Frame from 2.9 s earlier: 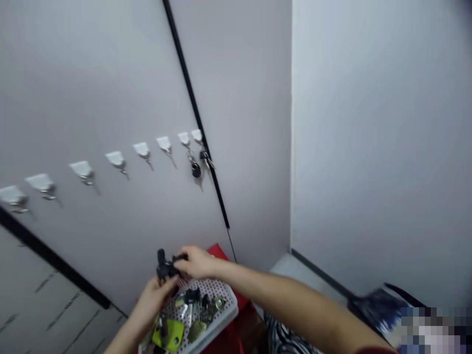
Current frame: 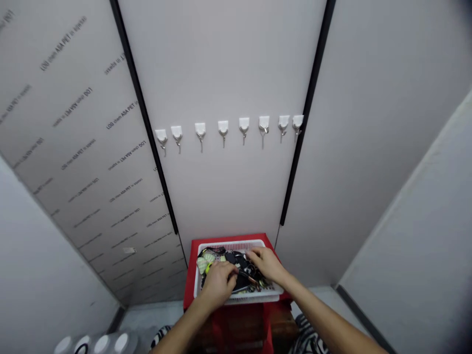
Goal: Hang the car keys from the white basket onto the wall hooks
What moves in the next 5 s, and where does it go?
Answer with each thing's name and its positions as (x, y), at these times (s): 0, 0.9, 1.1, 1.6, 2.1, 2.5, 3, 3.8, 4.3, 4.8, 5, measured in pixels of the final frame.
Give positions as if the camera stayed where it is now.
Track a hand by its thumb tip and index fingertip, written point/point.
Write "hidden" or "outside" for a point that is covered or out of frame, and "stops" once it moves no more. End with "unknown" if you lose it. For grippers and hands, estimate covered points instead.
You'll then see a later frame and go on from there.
keychain with neon green fob and black strap: (206, 263) (206, 263) (206, 263) (206, 263) (216, 275) (217, 271) (219, 257) (221, 252) (214, 252) (205, 256) (195, 237)
left hand: (234, 273)/(238, 272) (195, 152)/(201, 181) (191, 151)/(199, 181) (202, 227)/(203, 238) (207, 275)/(214, 263) (205, 267)/(211, 267) (201, 249)/(205, 254) (202, 237)/(200, 233) (212, 233)/(215, 232) (206, 230)/(209, 234) (182, 204)/(190, 205)
right hand: (246, 249)/(250, 261) (225, 144)/(224, 173) (223, 145)/(221, 174) (218, 224)/(224, 242) (222, 278)/(220, 269) (217, 288)/(217, 271) (223, 266)/(222, 258) (233, 270)/(231, 252) (223, 243)/(218, 232) (195, 213)/(198, 209) (179, 190)/(183, 185)

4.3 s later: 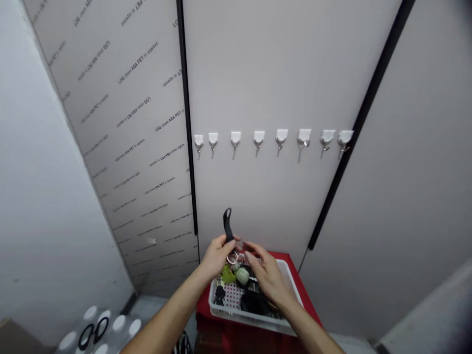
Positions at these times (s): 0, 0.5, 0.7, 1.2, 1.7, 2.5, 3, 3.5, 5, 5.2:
keychain with neon green fob and black strap: (233, 262) (221, 264) (211, 243) (188, 198) (194, 202) (200, 201) stops
black car fob with braided strap: (254, 304) (254, 304) (254, 304) (254, 304) (254, 304) (254, 304) (255, 294) (237, 263) (234, 219) (219, 193)
left hand: (238, 242)/(240, 241) (232, 237)/(235, 242) (214, 208)/(219, 209) (200, 167)/(200, 170) (203, 171)/(202, 174) (214, 224)/(216, 213) (251, 306)/(253, 293) (234, 262)/(234, 261) (235, 199)/(236, 201) (223, 163)/(223, 171)
right hand: (248, 255)/(243, 242) (224, 219)/(226, 215) (213, 193)/(216, 189) (192, 152)/(196, 154) (193, 156)/(195, 157) (240, 236)/(238, 235) (259, 312)/(255, 294) (256, 295)/(251, 287) (231, 210)/(231, 209) (219, 175)/(219, 178)

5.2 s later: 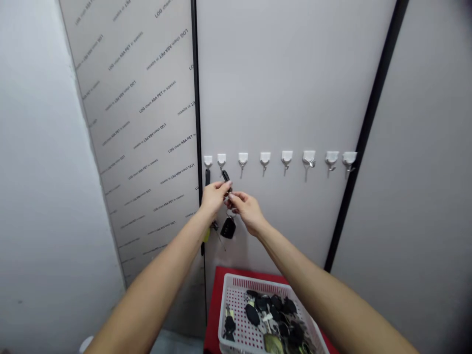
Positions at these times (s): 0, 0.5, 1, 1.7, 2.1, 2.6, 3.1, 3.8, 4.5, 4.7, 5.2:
key bunch with brass tag: (274, 343) (274, 343) (274, 343) (274, 343) (267, 319) (269, 311) (245, 278) (254, 263) (241, 185) (242, 187) (242, 190)
left hand: (233, 184)/(232, 191) (227, 176)/(226, 181) (225, 191)/(221, 189) (255, 316)/(258, 304) (255, 311)/(261, 304) (263, 315)/(268, 310) (244, 266)/(244, 267) (237, 252)/(239, 250) (241, 169)/(242, 172) (239, 172)/(239, 174) (249, 291)/(251, 283)
right hand: (229, 195)/(228, 198) (224, 185)/(224, 190) (234, 207)/(232, 212) (278, 328)/(271, 316) (271, 333)/(271, 327) (269, 312)/(271, 315) (265, 299)/(262, 296) (256, 249)/(256, 254) (247, 168)/(247, 170) (247, 171)/(245, 173) (275, 286)/(271, 285)

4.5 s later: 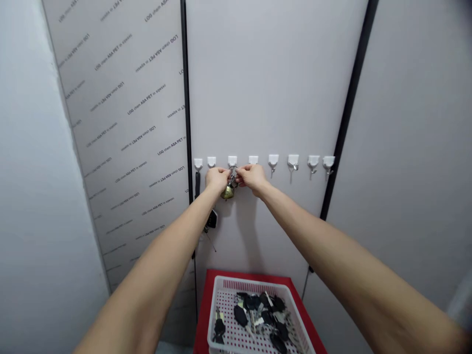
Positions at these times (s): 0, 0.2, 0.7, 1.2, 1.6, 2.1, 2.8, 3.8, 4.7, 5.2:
black keys with silver clip: hidden hidden hidden (254, 303) (257, 298) (255, 293) (256, 283) (252, 218) (252, 195) (252, 195)
left hand: (230, 172)/(231, 175) (228, 175)/(228, 177) (238, 292)/(240, 284) (240, 303)/(242, 296) (237, 298)/(242, 293) (254, 291)/(255, 285) (254, 292)/(250, 287) (251, 203)/(251, 198) (245, 262)/(247, 255) (255, 328)/(256, 307)
right hand: (236, 171)/(236, 173) (235, 174)/(234, 176) (263, 286)/(259, 285) (260, 306)/(255, 295) (262, 294)/(261, 301) (256, 279)/(257, 285) (259, 270)/(260, 278) (257, 206)/(255, 211) (262, 240)/(256, 237) (262, 321)/(259, 318)

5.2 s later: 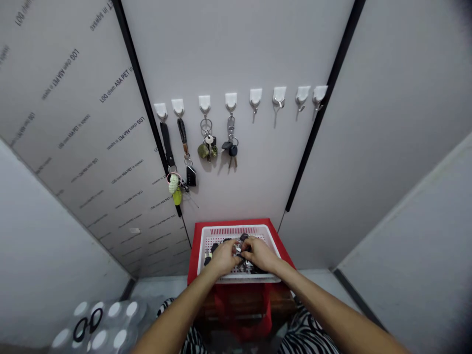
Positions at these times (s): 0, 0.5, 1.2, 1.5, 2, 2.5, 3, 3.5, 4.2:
black key bunch on rings: (247, 264) (244, 259) (245, 223) (247, 170) (256, 117) (254, 131) stops
small bunch of black car keys: hidden hidden (243, 259) (243, 259) (243, 259) (243, 259) (243, 259) (243, 259) (236, 247)
left hand: (239, 259)/(240, 244) (239, 262)/(242, 248) (238, 218)/(239, 223) (242, 175)/(244, 170) (254, 127)/(256, 116) (249, 147)/(249, 136) (231, 247)/(234, 240) (234, 259)/(236, 252) (230, 242)/(231, 243)
right hand: (244, 253)/(242, 252) (250, 259)/(248, 260) (246, 211)/(245, 217) (250, 161)/(249, 165) (261, 102)/(262, 104) (261, 116)/(259, 115) (252, 241)/(246, 239) (250, 249)/(245, 250) (242, 250)/(240, 252)

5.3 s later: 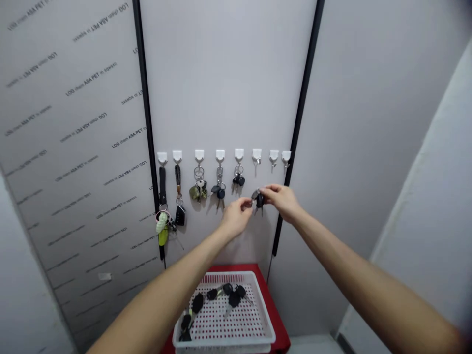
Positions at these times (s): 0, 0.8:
small bunch of black car keys: (258, 199) (255, 175)
left hand: (250, 210)/(253, 202) (246, 202)/(248, 192)
right hand: (259, 189)/(260, 192) (260, 169)/(258, 171)

